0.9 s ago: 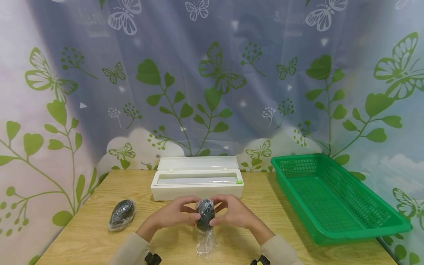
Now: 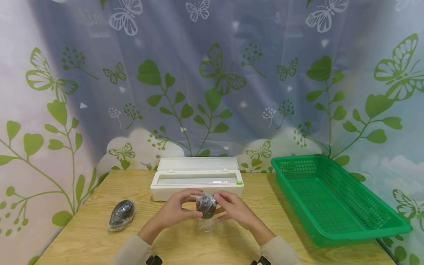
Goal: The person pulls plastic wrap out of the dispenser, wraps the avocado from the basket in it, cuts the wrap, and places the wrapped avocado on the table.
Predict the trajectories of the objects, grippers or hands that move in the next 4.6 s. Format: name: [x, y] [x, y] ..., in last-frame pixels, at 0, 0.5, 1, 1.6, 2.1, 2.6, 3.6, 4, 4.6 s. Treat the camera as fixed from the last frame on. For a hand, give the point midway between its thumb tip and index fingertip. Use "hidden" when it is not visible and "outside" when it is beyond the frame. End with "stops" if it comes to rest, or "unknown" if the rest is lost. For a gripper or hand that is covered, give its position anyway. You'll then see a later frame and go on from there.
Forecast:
dark avocado in plastic wrap: [206, 207] [205, 213] [206, 217] [207, 231] [208, 235] stops
left hand: [204, 199] [204, 201] [204, 203] [206, 211] [205, 217] [206, 216] [207, 207] [208, 215] [206, 220]
right hand: [212, 194] [208, 201] [209, 208] [209, 216] [211, 216] [211, 217] [214, 207] [212, 214] [213, 210]

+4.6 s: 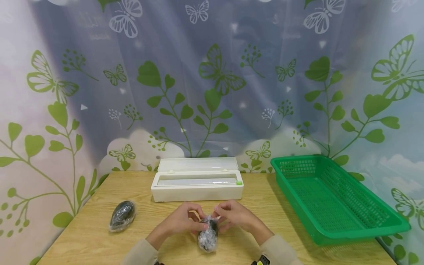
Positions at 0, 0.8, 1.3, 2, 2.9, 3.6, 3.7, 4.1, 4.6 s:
dark avocado in plastic wrap: [208, 235] [207, 235] [209, 236] [208, 236] [190, 225] [172, 218] [169, 216] [165, 216] [182, 216]
left hand: [206, 220] [207, 213] [208, 215] [207, 216] [193, 205] [175, 200] [173, 199] stops
right hand: [213, 210] [211, 217] [211, 217] [210, 219] [209, 210] stops

